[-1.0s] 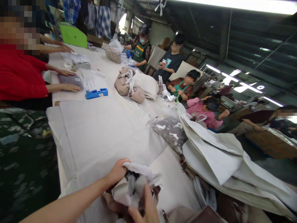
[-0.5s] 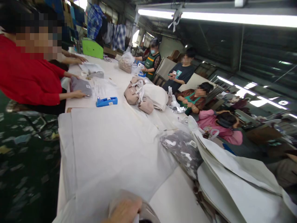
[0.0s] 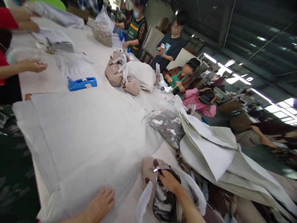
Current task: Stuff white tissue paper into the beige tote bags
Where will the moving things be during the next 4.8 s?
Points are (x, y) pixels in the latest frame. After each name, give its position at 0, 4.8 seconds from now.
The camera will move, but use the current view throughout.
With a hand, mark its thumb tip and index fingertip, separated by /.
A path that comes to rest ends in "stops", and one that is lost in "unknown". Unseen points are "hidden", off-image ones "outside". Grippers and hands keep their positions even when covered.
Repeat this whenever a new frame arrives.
beige tote bag: (162, 189) (148, 196)

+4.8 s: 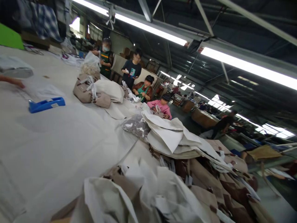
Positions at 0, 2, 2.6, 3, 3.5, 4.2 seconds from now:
beige tote bag: (124, 185) (112, 187) (115, 186) (114, 184) (116, 184) (113, 180)
white tissue paper: hidden (134, 194) (129, 191) (128, 193) (125, 197) (122, 193)

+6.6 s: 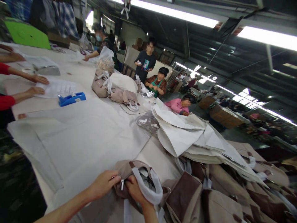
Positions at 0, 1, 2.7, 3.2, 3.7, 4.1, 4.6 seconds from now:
beige tote bag: (136, 181) (134, 183) (138, 176) (127, 161) (138, 108) (111, 80) (111, 80)
left hand: (122, 177)/(115, 183) (134, 188)/(125, 194) (122, 176)/(136, 168) (126, 167)/(127, 154) (100, 79)/(102, 80) (96, 128)/(99, 127) (96, 144)/(100, 135)
right hand: (130, 175)/(127, 176) (150, 182)/(146, 182) unknown

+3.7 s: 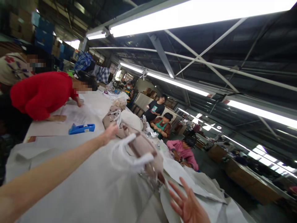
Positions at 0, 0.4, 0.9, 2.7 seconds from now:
beige tote bag: (142, 151) (123, 118) stops
beige tote bag: (135, 137) (135, 137) (135, 137) outside
left hand: (117, 122)/(118, 122) (93, 167)/(96, 167) (83, 192)/(92, 178) unknown
right hand: (184, 180)/(176, 172) (132, 187)/(132, 185) (134, 152)/(135, 151) outside

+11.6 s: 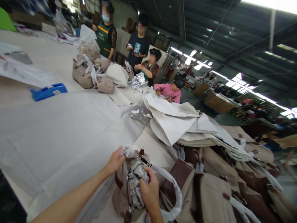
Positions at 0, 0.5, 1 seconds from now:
white tissue paper: (138, 180) (144, 186) (150, 194)

